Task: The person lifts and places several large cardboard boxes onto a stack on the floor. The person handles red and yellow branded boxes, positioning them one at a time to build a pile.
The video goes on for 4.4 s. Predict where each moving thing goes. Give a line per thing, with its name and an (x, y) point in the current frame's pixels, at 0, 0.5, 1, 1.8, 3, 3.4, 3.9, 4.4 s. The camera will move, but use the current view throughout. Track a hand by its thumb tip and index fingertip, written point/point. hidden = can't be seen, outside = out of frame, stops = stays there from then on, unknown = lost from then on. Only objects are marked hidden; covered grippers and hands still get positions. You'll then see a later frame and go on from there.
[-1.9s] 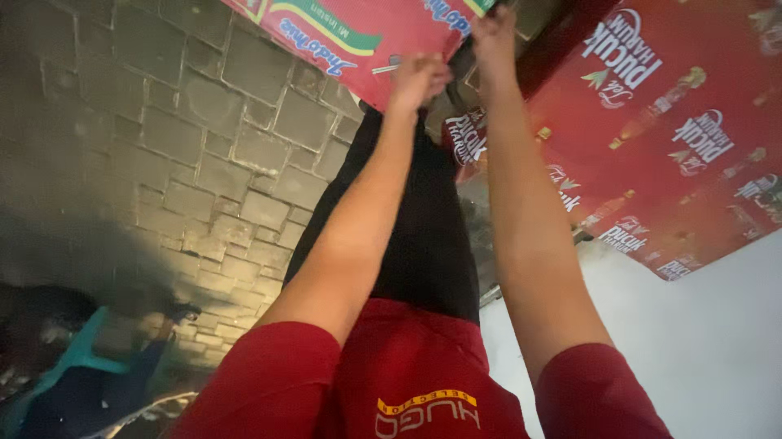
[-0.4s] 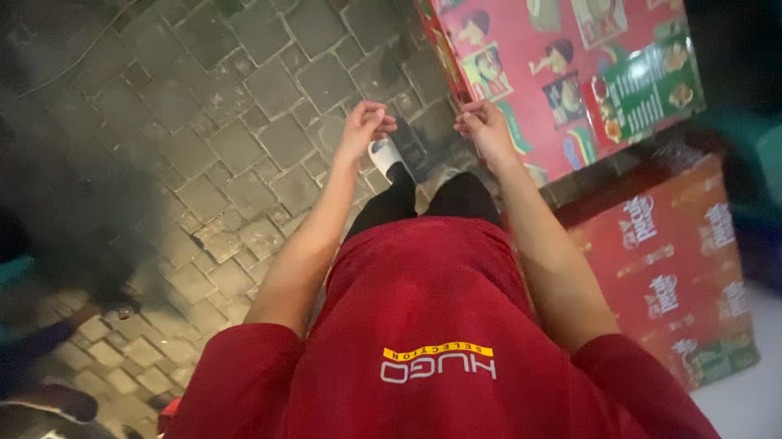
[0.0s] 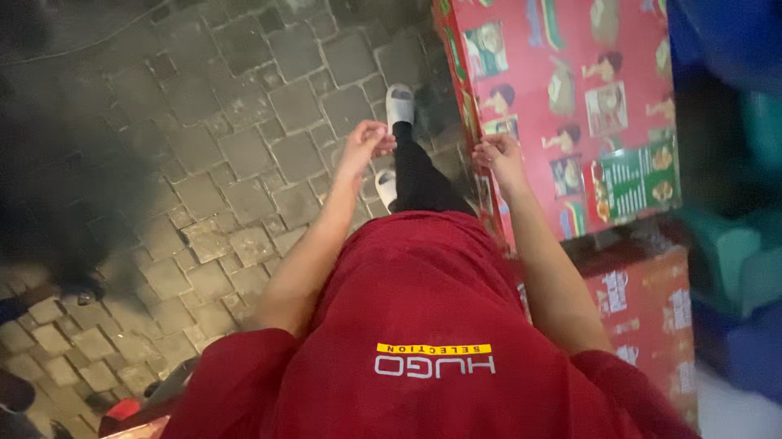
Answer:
pink Indomie-print box-like table: (565, 110) (565, 110) (565, 110) (565, 110) (565, 110) (565, 110) outside outside
left hand: (386, 119)/(389, 118) outside outside outside outside outside outside outside
right hand: (481, 135)/(479, 130) outside outside outside outside outside outside outside

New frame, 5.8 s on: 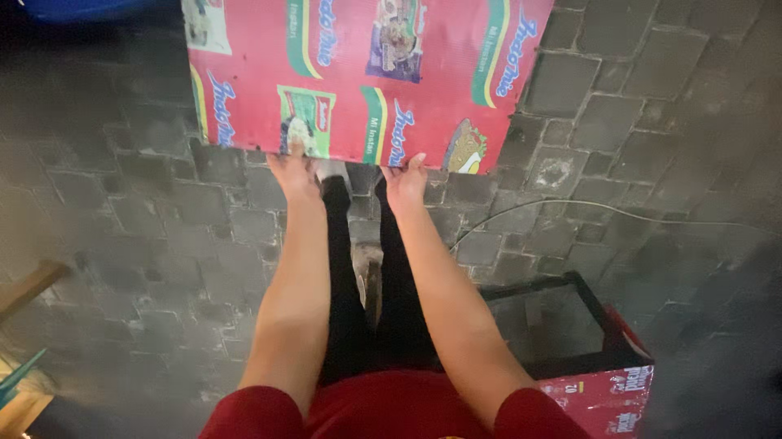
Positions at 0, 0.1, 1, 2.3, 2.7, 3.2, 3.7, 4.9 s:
pink Indomie-print box-like table: (364, 67) (352, 73) (370, 49) (354, 34) (359, 37) (384, 41) (378, 75) outside
left hand: (298, 126)/(267, 120) (284, 117)/(260, 115) (308, 124)/(286, 117) (285, 80)/(266, 75) (286, 66)/(264, 60) (305, 72)/(296, 68) (320, 77)/(318, 77) (331, 92)/(342, 96)
right hand: (431, 135)/(411, 124) (422, 133)/(403, 122) (447, 151)/(432, 140) (421, 94)/(405, 88) (424, 85)/(412, 80) (447, 95)/(441, 85) (438, 100)/(426, 94) (435, 124)/(426, 123)

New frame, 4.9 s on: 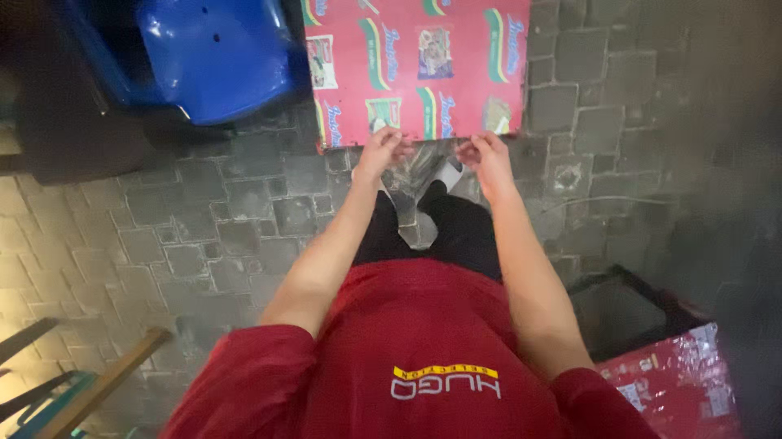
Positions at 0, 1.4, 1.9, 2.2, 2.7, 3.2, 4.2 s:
pink Indomie-print box-like table: (418, 59) (418, 59) (418, 59) (418, 59) (418, 59) outside outside
left hand: (405, 125)/(411, 127) outside outside outside outside outside outside
right hand: (474, 134)/(468, 135) outside outside outside outside unknown

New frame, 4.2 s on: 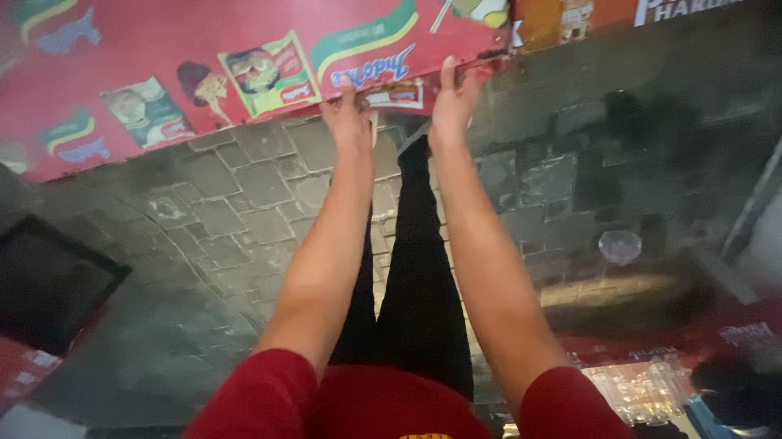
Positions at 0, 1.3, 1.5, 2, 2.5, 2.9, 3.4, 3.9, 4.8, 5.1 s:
pink Indomie-print box-like table: (244, 61) (212, 82) (212, 82) (212, 82) (212, 82) (212, 82) (212, 82) (212, 82) (212, 82) hidden
left hand: (345, 56)/(329, 56) (374, 98)/(381, 97) (340, 109)/(348, 106) (223, 156)/(236, 146) (23, 248)/(39, 233) outside/(4, 280) outside outside outside outside
right hand: (454, 29)/(456, 22) (408, 103)/(411, 97) (386, 119)/(386, 115) (244, 165)/(247, 161) (71, 235)/(76, 229) outside outside outside outside outside

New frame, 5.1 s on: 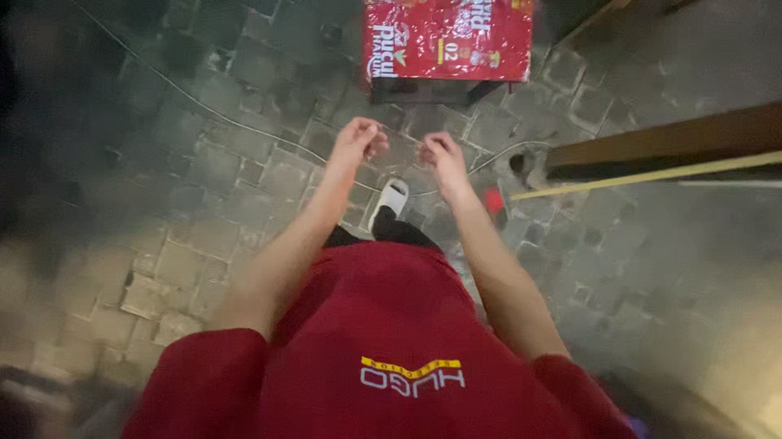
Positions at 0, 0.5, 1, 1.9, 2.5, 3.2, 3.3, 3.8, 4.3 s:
left hand: (377, 119)/(382, 118) (341, 68)/(347, 68) outside outside outside outside outside outside outside
right hand: (425, 128)/(421, 127) (399, 27)/(397, 28) outside outside outside outside outside outside outside

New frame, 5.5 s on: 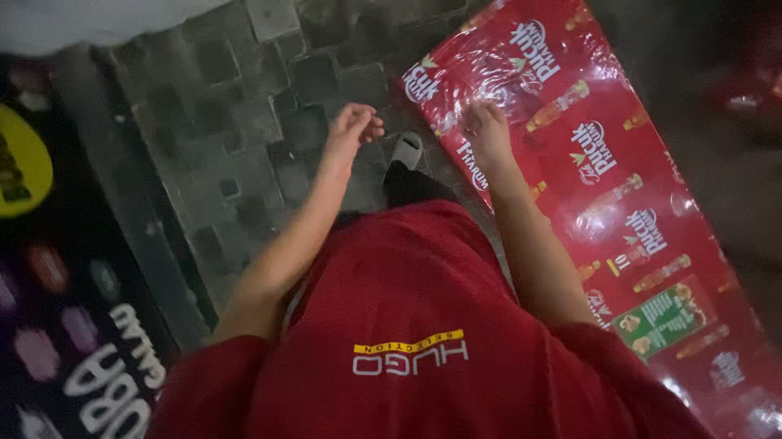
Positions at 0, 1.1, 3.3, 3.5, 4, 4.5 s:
long glossy red Teh Pucuk table: (611, 219) (611, 219) (510, 90) (507, 85) (547, 67) (547, 67)
left hand: (367, 108)/(372, 110) (463, 2)/(461, 8) unknown
right hand: (474, 93)/(472, 94) (444, 131)/(443, 130) (471, 76)/(466, 83) (465, 82)/(457, 89) (477, 154)/(475, 150) (484, 250)/(484, 245)

